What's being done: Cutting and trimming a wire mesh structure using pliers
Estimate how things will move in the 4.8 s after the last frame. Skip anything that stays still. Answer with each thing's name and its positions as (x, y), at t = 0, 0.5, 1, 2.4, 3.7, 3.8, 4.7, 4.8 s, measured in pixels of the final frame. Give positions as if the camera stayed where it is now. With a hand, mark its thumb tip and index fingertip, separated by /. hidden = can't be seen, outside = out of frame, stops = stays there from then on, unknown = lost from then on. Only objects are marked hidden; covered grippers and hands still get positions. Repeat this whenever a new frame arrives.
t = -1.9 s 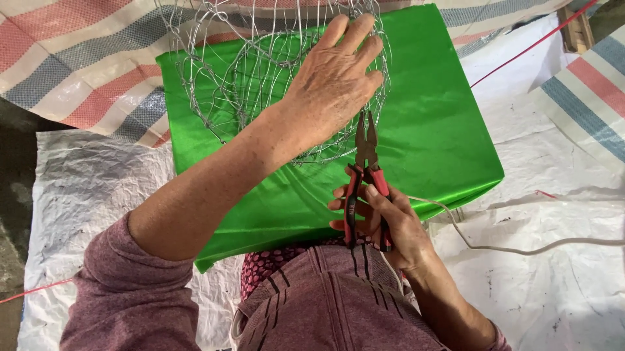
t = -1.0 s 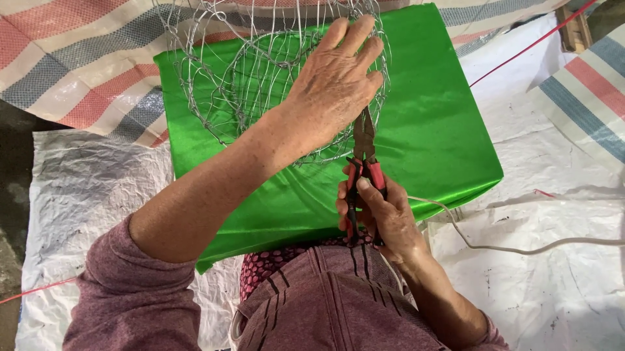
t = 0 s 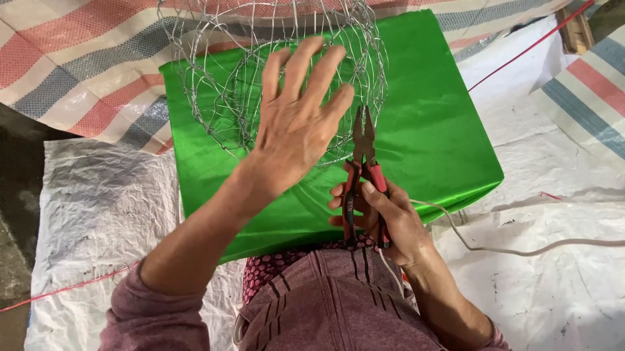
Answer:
red and black pliers: (364, 168) (364, 156) (379, 185) (366, 181) (354, 178) stops
wire mesh basket: (275, 70) (274, 75) (274, 75) (275, 85) stops
left hand: (338, 89)/(335, 91) (325, 116)/(324, 111) (330, 119)/(328, 108) (349, 99)/(350, 95) (351, 101)/(356, 98) stops
right hand: (367, 187)/(347, 167) (368, 172)/(345, 160) (382, 203)/(362, 187) (369, 202)/(353, 189) (352, 198)/(337, 179) (352, 198)/(337, 179) (344, 195)/(335, 183) (344, 195)/(335, 183)

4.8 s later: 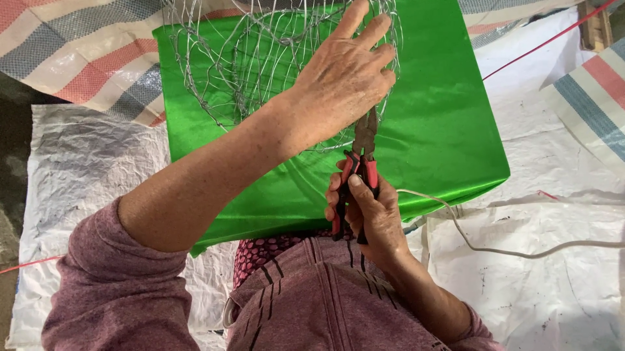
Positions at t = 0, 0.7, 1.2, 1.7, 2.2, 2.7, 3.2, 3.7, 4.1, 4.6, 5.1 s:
red and black pliers: (361, 160) (353, 163) (350, 153) (349, 152) (351, 156) (352, 155) (355, 153) (355, 155) (355, 155) (361, 175) (371, 182)
left hand: (367, 79)/(369, 78) (367, 79)/(370, 74) (310, 113)/(306, 100) (303, 123)/(303, 98) (300, 125)/(306, 101) (298, 124)/(304, 100) (297, 123)/(304, 99) (295, 122)/(304, 100) (295, 121)/(302, 98) (298, 121)/(305, 98) (302, 118)/(298, 87)
right hand: (352, 179)/(342, 165) (348, 184)/(333, 166) (338, 172)/(331, 153) (334, 170)/(333, 147) (340, 172)/(333, 154) (345, 169)/(335, 150) (346, 174)/(337, 155) (345, 173)/(335, 155) (345, 172)/(333, 155) (362, 194)/(346, 174) (372, 201)/(357, 179)

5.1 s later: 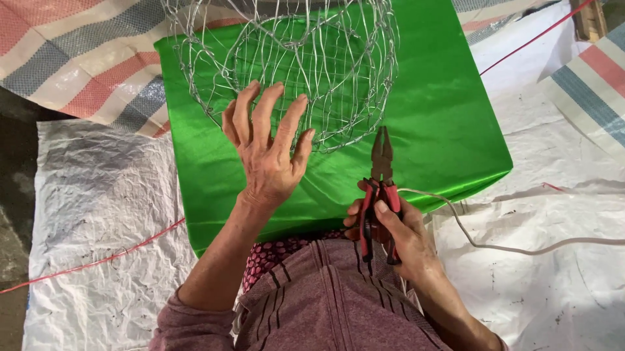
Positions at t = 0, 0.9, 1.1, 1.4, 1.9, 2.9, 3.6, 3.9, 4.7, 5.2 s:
red and black pliers: (380, 186) (380, 177) (374, 185) (370, 182) (370, 178) (374, 195) (351, 183) (348, 176) (358, 173) (354, 187)
left hand: (312, 126)/(306, 95) (311, 128)/(309, 99) (310, 128)/(308, 98) (309, 130)/(307, 99) (309, 127)/(300, 96) (307, 127)/(304, 97) (286, 144)/(282, 130) (294, 141)/(288, 126) (296, 140)/(291, 144) (302, 142)/(290, 142)
right hand: (382, 206)/(365, 184) (384, 195)/(363, 178) (383, 205)/(359, 201) (384, 198)/(363, 205) (383, 191)/(365, 201) (385, 209)/(367, 216) (365, 203)/(348, 190) (364, 195)/(345, 182) (365, 191)/(360, 187) (365, 205)/(349, 195)

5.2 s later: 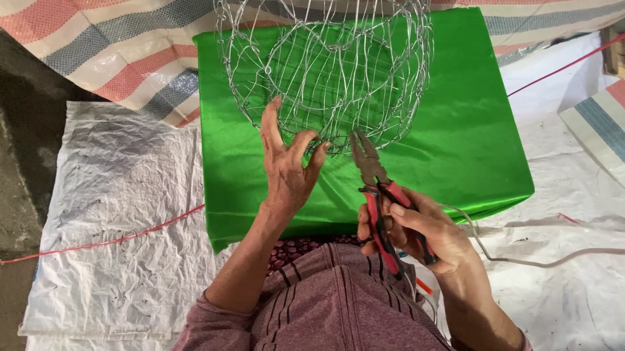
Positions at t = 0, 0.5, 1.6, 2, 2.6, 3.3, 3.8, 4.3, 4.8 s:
red and black pliers: (377, 187) (367, 171) (364, 171) (365, 169) (365, 170) (362, 175) (365, 189) (349, 187) (347, 194)
left hand: (328, 141)/(315, 139) (325, 140)/(316, 141) (327, 139)/(316, 144) (327, 139)/(315, 143) (324, 138)/(314, 144) (324, 139)/(315, 145) (311, 143)/(313, 133) (305, 146)/(289, 126) (300, 140)/(303, 133)
right hand: (387, 206)/(370, 195) (382, 189)/(359, 180) (380, 188)/(358, 183) (377, 187)/(358, 183) (374, 189)/(358, 187) (381, 192)/(356, 185) (380, 206)/(364, 200) (365, 198)/(346, 194) (363, 207)/(350, 204)

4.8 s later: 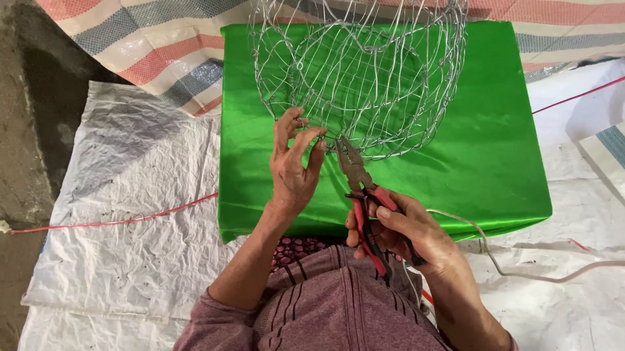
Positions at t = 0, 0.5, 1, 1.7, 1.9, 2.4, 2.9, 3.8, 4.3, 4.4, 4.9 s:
red and black pliers: (363, 194) (348, 175) (351, 165) (356, 166) (357, 165) (354, 166) (350, 167) (387, 181) stops
left hand: (322, 137)/(325, 130) (323, 140)/(325, 143) (323, 140)/(323, 148) (322, 139)/(321, 149) (322, 141)/(319, 150) (321, 140)/(320, 146) (320, 140)/(318, 142) (339, 147)/(334, 134) (342, 144)/(345, 149) stops
right hand: (379, 208)/(365, 205) (370, 193)/(348, 189) (378, 174)/(356, 181) (394, 178)/(372, 184) (393, 170)/(374, 182) (379, 176)/(369, 185) (373, 182)/(356, 185) (418, 199)/(401, 202) (417, 192)/(399, 195) (417, 191)/(396, 193) (408, 196)/(391, 196)

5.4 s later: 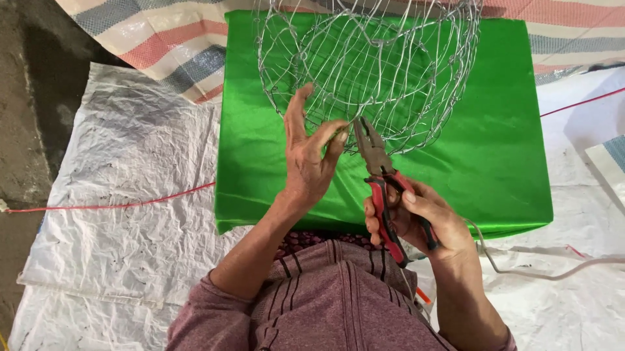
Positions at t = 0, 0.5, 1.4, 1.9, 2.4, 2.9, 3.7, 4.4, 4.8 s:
red and black pliers: (382, 176) (364, 196) (338, 171) (341, 176) (334, 169) (304, 131) stops
wire mesh basket: (367, 61) (363, 63) (363, 60) (363, 62) (363, 48) (360, 42) (365, 46) (368, 51) (368, 50)
left hand: (344, 129)/(347, 128) (304, 137)/(304, 129) (321, 134)/(322, 130) (318, 135)/(315, 139) (277, 123)/(271, 105) (274, 86)/(282, 79) (281, 93)/(284, 113) (288, 99)/(282, 118) (288, 100)/(282, 120)
right hand: (407, 193)/(389, 196) (377, 219)/(369, 215) (355, 189)/(341, 183) (354, 194)/(343, 189) (352, 191)/(335, 189) (326, 145)/(304, 148) (327, 155)/(304, 152) (321, 152)/(299, 148) (318, 154)/(299, 151)

